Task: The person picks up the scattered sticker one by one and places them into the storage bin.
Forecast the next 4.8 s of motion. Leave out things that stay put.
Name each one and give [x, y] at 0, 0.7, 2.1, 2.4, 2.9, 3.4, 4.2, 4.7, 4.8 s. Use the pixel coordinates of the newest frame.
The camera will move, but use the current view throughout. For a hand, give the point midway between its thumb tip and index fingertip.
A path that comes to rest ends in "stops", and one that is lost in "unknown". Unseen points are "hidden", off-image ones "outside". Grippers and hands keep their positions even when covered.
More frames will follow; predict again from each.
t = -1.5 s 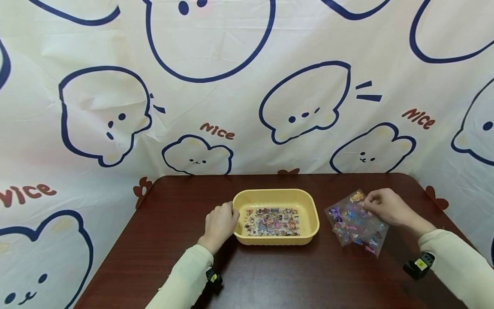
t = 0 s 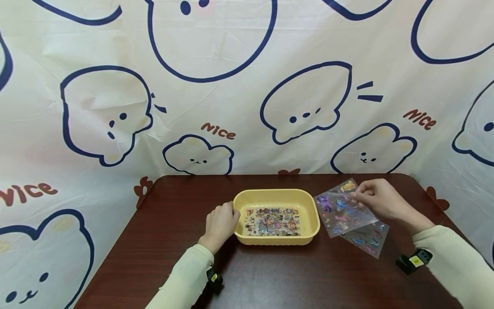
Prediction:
clear sticker sheet with purple and blue ponies: [346, 209] [331, 211] [300, 211] [292, 215] [285, 216] [280, 219] [273, 221] [267, 222] [267, 222]
right hand: [350, 198] [333, 200] [305, 200] [295, 203] [287, 209] [286, 212] [287, 215] [283, 210] [283, 208]

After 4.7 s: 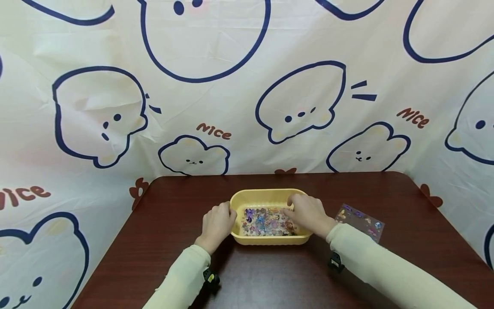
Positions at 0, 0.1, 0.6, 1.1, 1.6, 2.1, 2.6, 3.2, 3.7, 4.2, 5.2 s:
right hand: [279, 209] [280, 208] [286, 207] [295, 207] [305, 207] [318, 204] [332, 204] [341, 208] [346, 210] [351, 213] [355, 220]

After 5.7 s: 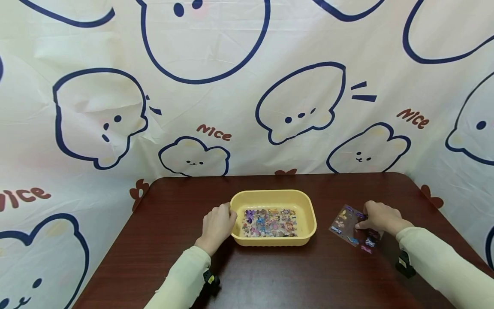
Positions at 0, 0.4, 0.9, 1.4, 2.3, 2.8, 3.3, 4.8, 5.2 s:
clear sticker sheet with colorful border and empty center: [357, 228] [356, 228] [354, 221] [353, 226] [352, 222] [353, 213] [356, 202] [338, 198] [330, 198]
right hand: [356, 221] [357, 223] [356, 216] [357, 215] [360, 211] [359, 203] [366, 193] [348, 189] [340, 190]

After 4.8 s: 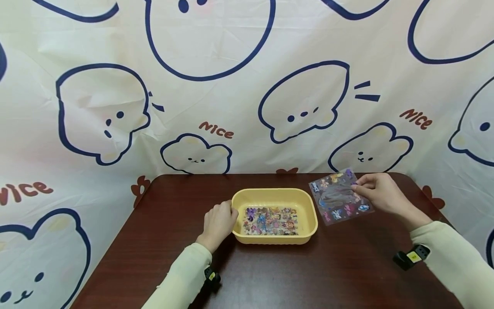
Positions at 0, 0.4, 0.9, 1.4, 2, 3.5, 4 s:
clear sticker sheet with colorful border and empty center: [340, 197] [333, 198] [322, 199] [312, 200] [300, 207] [281, 215] [279, 218]
right hand: [350, 188] [342, 189] [331, 192] [320, 195] [306, 201] [290, 210] [291, 214]

